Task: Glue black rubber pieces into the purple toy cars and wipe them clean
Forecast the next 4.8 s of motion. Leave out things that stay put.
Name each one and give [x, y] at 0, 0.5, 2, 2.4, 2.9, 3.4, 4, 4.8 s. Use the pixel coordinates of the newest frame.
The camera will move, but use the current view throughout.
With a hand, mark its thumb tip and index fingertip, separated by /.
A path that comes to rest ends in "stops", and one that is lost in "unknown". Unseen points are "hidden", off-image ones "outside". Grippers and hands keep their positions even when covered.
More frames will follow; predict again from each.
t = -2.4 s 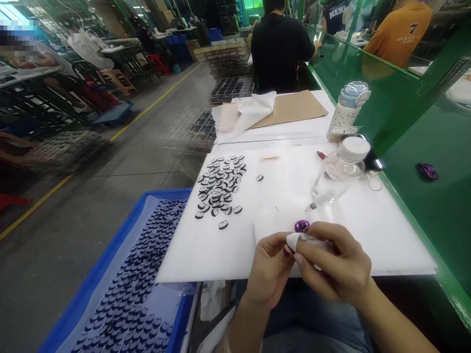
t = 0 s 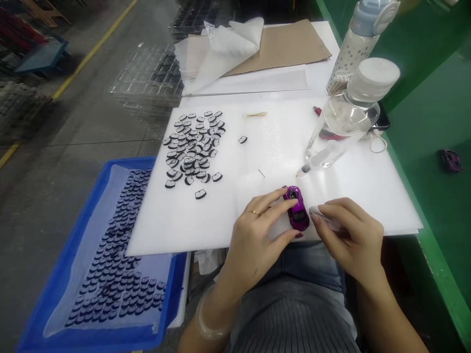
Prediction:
purple toy car: [297, 208] [300, 207] [306, 202] [466, 251] outside outside hidden hidden
purple toy car: [450, 161] [450, 161] [450, 161] [450, 161] outside [267, 219] [297, 230] [292, 228]
white wiping cloth: [324, 218] [362, 185] stops
clear glue syringe: [315, 164] [315, 164] [315, 164] [315, 164] [315, 164] [315, 164] [310, 172] [361, 210]
left hand: [296, 222]/[298, 199] [297, 220]/[291, 190] [296, 218]/[287, 189] [298, 220]/[295, 203] [290, 220]/[293, 196] [269, 238]/[279, 217] [297, 239]/[299, 209] [299, 238]/[298, 208]
right hand: [312, 216]/[311, 217] [321, 195]/[332, 185] [298, 205]/[300, 182] [451, 241]/[457, 241] [452, 181]/[463, 170] [293, 178]/[319, 154] [297, 176]/[287, 179] [459, 191]/[361, 233]

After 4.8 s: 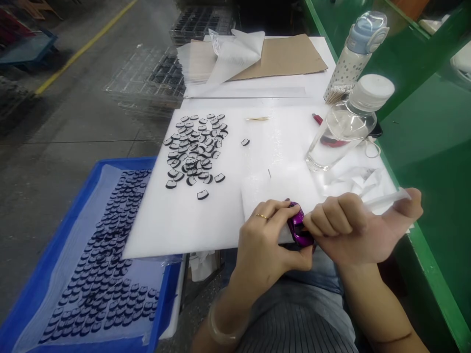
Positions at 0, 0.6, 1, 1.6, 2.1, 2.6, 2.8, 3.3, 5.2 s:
purple toy car: [299, 227] [299, 227] [299, 227] [299, 225] [300, 232] [297, 225] [298, 242] [297, 227] [292, 201]
clear glue syringe: [361, 209] [376, 240] [387, 249] [328, 173] [321, 170] [317, 169] stops
thin toothpick: [269, 174] [269, 174] [269, 174] [269, 174] [277, 183] [289, 186] [294, 187] [303, 190] [303, 190]
left hand: [302, 238]/[301, 209] [302, 240]/[300, 209] [302, 240]/[301, 210] [301, 239]/[301, 210] [303, 241]/[297, 223] [305, 243]/[283, 213] [295, 241]/[278, 218] [294, 241]/[285, 218] unknown
right hand: [443, 189]/[362, 229] outside/[369, 256] [339, 240]/[374, 260] [350, 176]/[312, 193] [290, 182]/[281, 187] unknown

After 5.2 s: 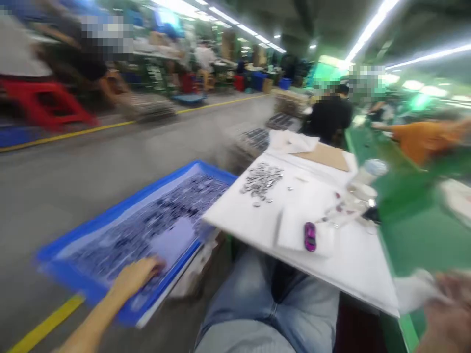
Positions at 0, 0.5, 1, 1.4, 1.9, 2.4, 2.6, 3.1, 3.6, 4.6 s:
white wiping cloth: hidden [367, 196] [377, 234] [378, 198] [390, 242] [374, 225] [375, 223] [364, 250] [319, 228] [338, 260]
clear bottle with white cap: [352, 203] [348, 207] [379, 233] [356, 209] [353, 205] stops
small black rubber piece: hidden hidden hidden hidden [265, 213] [260, 213] [261, 212] [270, 212] [314, 224] [279, 213]

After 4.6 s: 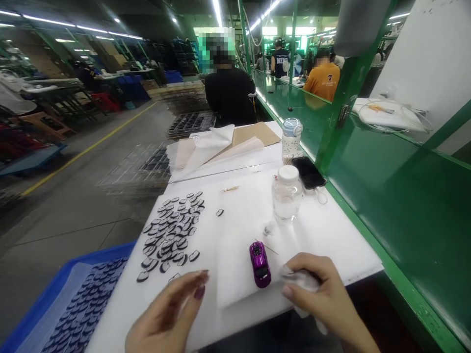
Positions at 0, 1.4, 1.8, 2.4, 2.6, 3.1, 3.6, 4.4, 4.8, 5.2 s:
white wiping cloth: [300, 283] hidden hidden [253, 310] [251, 319] [227, 309] [241, 323] outside [290, 306] [281, 273]
small black rubber piece: [202, 277] [148, 305] stops
small black rubber piece: hidden hidden [243, 295] [248, 301] [241, 312] [222, 320] [229, 317] [231, 326] [246, 299] [260, 271]
left hand: [200, 283]/[197, 276] outside [221, 302]/[233, 299] [247, 308]/[250, 286] [232, 313]/[245, 294] [223, 322]/[237, 298] [226, 320]/[237, 299] [222, 332]/[243, 312] [250, 302]/[249, 287] [263, 273]/[260, 263]

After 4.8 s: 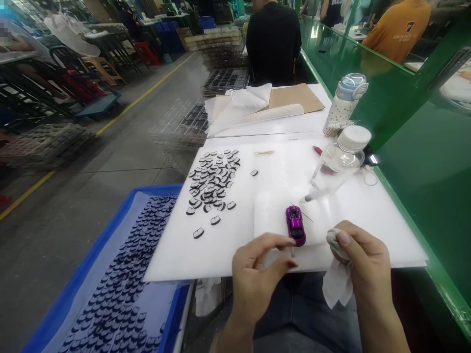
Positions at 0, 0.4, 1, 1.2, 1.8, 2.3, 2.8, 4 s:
purple toy car: [295, 226] [296, 222] [296, 226] [296, 226] [296, 224] [298, 225] outside outside
white wiping cloth: [338, 270] [324, 240] [316, 234] [316, 236] [303, 233] [370, 220] stops
small black rubber piece: [292, 251] [300, 233] hidden hidden hidden hidden hidden hidden
left hand: [297, 255]/[295, 242] [302, 234]/[301, 225] [290, 229]/[296, 221] [290, 228]/[297, 222] [293, 239]/[297, 219] [303, 256]/[295, 219] [280, 242]/[284, 225] [279, 260]/[282, 238]
right hand: [334, 231]/[330, 246] [309, 224]/[310, 230] [307, 228]/[307, 232] [306, 228]/[306, 233] [308, 236]/[303, 236] [311, 227]/[320, 216] [468, 275]/outside unknown

